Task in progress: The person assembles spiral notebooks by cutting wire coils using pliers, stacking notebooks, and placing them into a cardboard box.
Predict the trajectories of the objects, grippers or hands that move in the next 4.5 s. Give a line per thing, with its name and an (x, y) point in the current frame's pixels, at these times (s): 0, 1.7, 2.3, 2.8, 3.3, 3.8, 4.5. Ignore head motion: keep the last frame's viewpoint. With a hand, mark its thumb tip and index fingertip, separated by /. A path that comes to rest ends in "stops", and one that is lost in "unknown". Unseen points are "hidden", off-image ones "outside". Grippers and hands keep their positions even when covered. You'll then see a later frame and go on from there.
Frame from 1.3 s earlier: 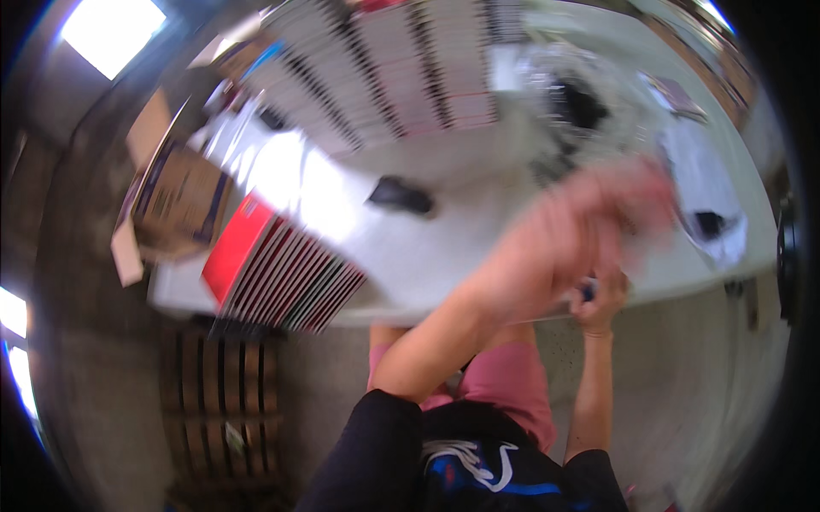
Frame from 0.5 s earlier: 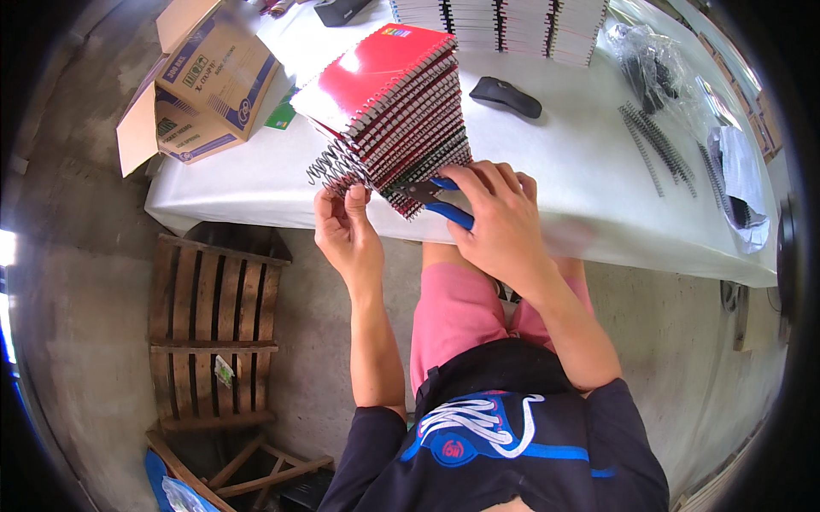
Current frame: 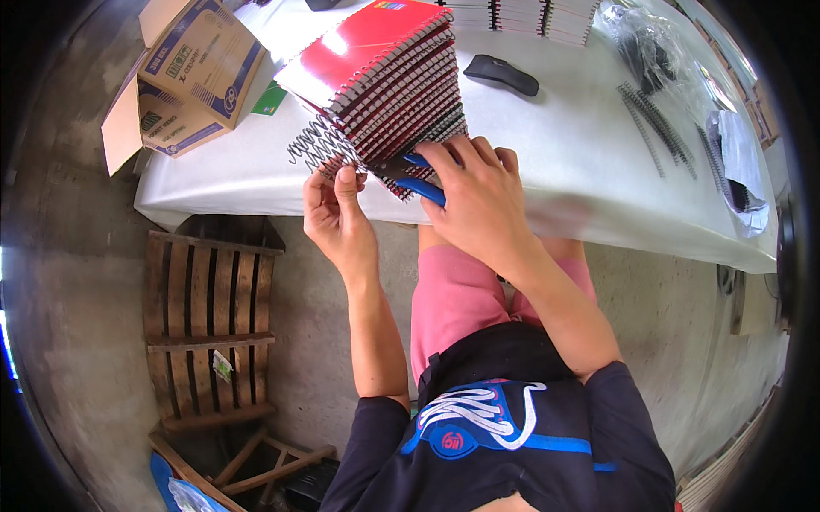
blue-handled cutting pliers: (405, 173) (394, 162) (397, 164) (391, 155) (402, 150) (389, 152) (396, 149)
bunch of black wire coil offcuts: (325, 154) (324, 157) (312, 201) (320, 160) (317, 158) (315, 159) (333, 209)
left hand: (341, 166)/(344, 164) (343, 171)/(337, 164) (312, 207)/(301, 191) (335, 155)/(335, 154) (332, 151)/(331, 158) (331, 153)/(329, 161) (296, 177)/(314, 165)
right hand: (428, 192)/(428, 160) (418, 178)/(421, 144) (425, 184)/(423, 151) (419, 174)/(418, 137) (428, 171)/(426, 134) (421, 165)/(419, 136) (422, 173)/(419, 127)

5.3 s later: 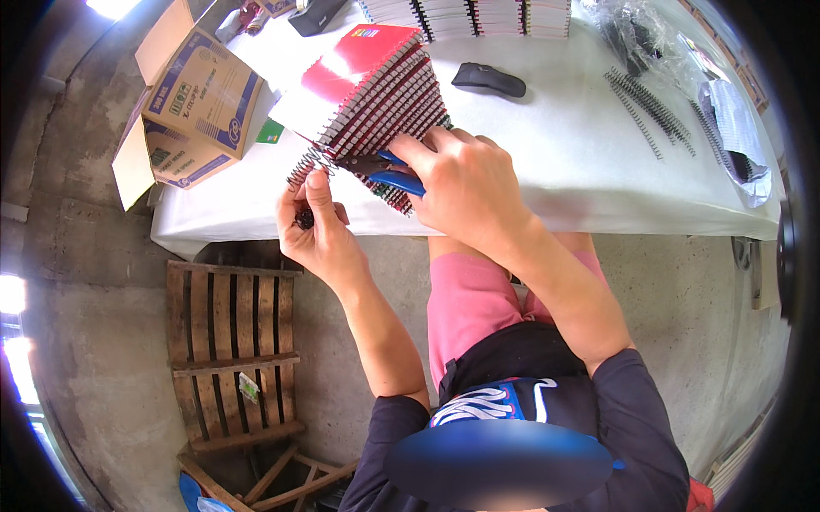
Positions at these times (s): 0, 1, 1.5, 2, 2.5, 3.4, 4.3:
blue-handled cutting pliers: (378, 168) (380, 160) (453, 156) (642, 171) (648, 190) (417, 148) (396, 144)
bunch of black wire coil offcuts: (305, 215) (308, 218) (388, 232) (643, 81) hidden hidden hidden
silver wire coil offcut: hidden (303, 163) (303, 163) (303, 163) (303, 163) (310, 145) (321, 148)
left hand: (308, 173)/(314, 171) (314, 176)/(315, 174) (362, 219)/(365, 192) (636, 56)/(645, 59) (716, 102)/(699, 64) (320, 147)/(311, 138) (321, 155)/(309, 145)
right hand: (411, 183)/(407, 156) (417, 168)/(407, 146) (471, 178)/(472, 123) (637, 184)/(654, 159) (642, 187)/(654, 159) (446, 177)/(427, 116) (420, 171)/(407, 117)

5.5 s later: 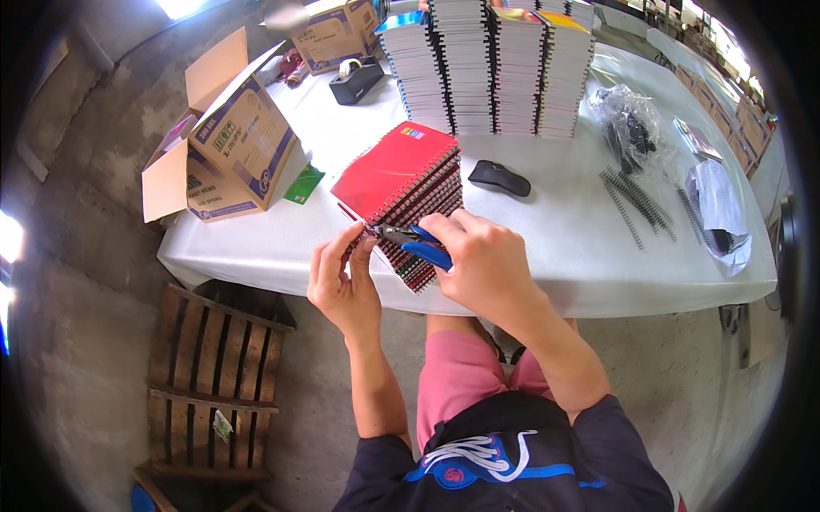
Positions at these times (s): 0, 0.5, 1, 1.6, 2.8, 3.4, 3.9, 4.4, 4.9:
blue-handled cutting pliers: (411, 239) (391, 197) (543, 214) (590, 254) (435, 303) (433, 302) (425, 307) (423, 299) (428, 298)
silver wire coil offcut: (369, 230) (352, 235) (521, 305) hidden hidden hidden hidden hidden hidden
left hand: (361, 236)/(352, 223) (345, 243)/(330, 233) (503, 304)/(501, 294) (677, 169)/(680, 161) (385, 300)/(408, 298) (380, 298)/(394, 294) (381, 299)/(393, 295) (384, 299)/(392, 295) (388, 296)/(386, 296)
right hand: (435, 260)/(429, 227) (418, 213)/(406, 181) (533, 229)/(545, 199) (593, 274)/(604, 245) (446, 324)/(434, 297) (446, 322)/(436, 294) (429, 330)/(420, 304) (432, 319)/(426, 292) (439, 316)/(434, 285)

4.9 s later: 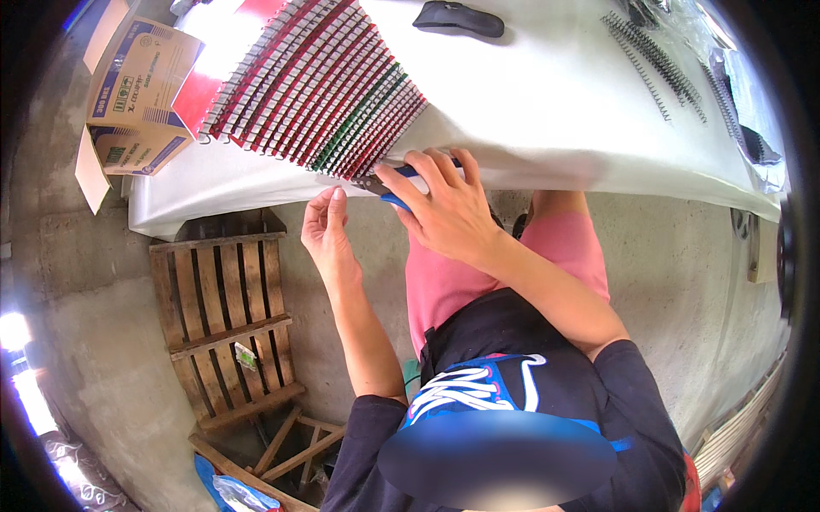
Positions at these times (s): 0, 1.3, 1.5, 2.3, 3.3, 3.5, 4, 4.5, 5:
blue-handled cutting pliers: (382, 187) (372, 179) (372, 179) (374, 188) (374, 195) (370, 185) (369, 194) (360, 183) (368, 185)
left hand: (335, 192)/(336, 191) (346, 185)/(338, 184) (346, 185)/(337, 185) (352, 187)/(336, 183) (344, 183)/(326, 179) (337, 187)/(316, 178) stops
right hand: (403, 205)/(383, 169) (401, 193)/(376, 168) (400, 196)/(373, 170) (391, 210)/(377, 179) (375, 215)/(371, 180) (385, 206)/(373, 167) (368, 216)/(366, 184) (376, 202)/(361, 168) (375, 208)/(369, 165)

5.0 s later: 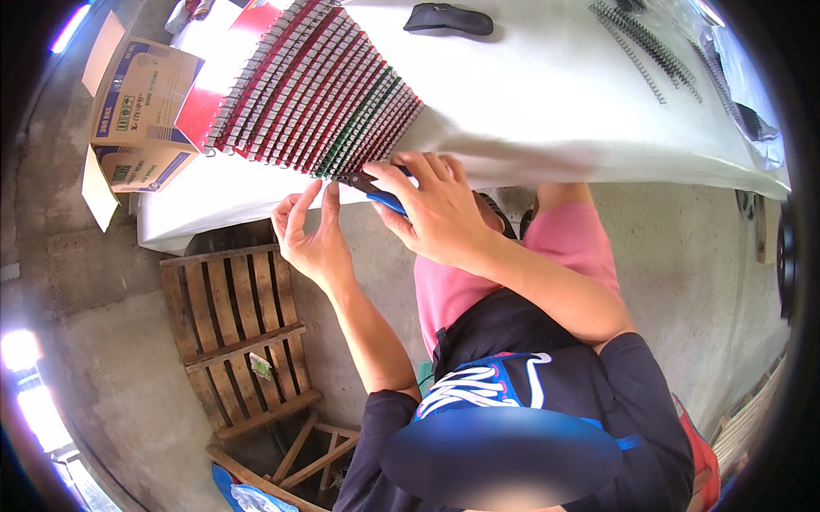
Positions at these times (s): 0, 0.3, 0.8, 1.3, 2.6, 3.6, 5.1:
blue-handled cutting pliers: (370, 188) (359, 185) (362, 183) (355, 191) (342, 177) (346, 177) (323, 169)
left hand: (336, 188)/(316, 181) (329, 185)/(313, 181) (328, 185)/(307, 180) (329, 183)/(308, 178) (318, 179)/(297, 175) (314, 173)/(294, 171) (308, 174)/(274, 166)
right hand: (378, 210)/(370, 169) (377, 205)/(361, 173) (377, 203)/(363, 165) (355, 218)/(354, 192) (359, 201)/(348, 165) (345, 205)/(337, 169) (353, 188)/(328, 145)

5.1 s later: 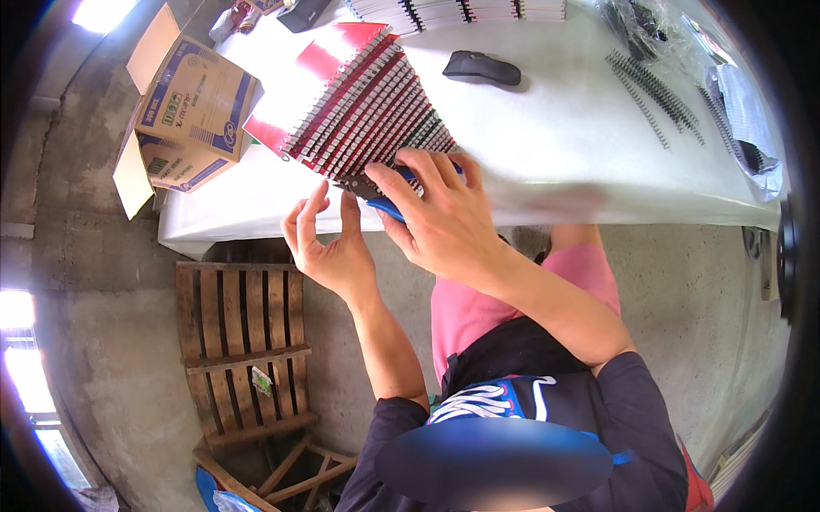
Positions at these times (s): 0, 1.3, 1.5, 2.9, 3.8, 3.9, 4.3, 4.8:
blue-handled cutting pliers: (370, 192) (375, 196) (374, 191) (361, 171) (363, 181) (355, 178) (356, 180) (348, 177)
left hand: (351, 196)/(324, 183) (343, 185)/(319, 178) (337, 186)/(311, 180) (335, 172)/(303, 164) (308, 185)/(261, 161) (301, 194)/(265, 153) (301, 204)/(285, 149) (298, 208)/(287, 148)
right hand: (393, 212)/(379, 171) (376, 231)/(364, 195) (387, 215)/(378, 174) (379, 193)/(363, 157) (374, 199)/(362, 154) (367, 197)/(352, 152) (365, 202)/(357, 170) (361, 193)/(351, 151)

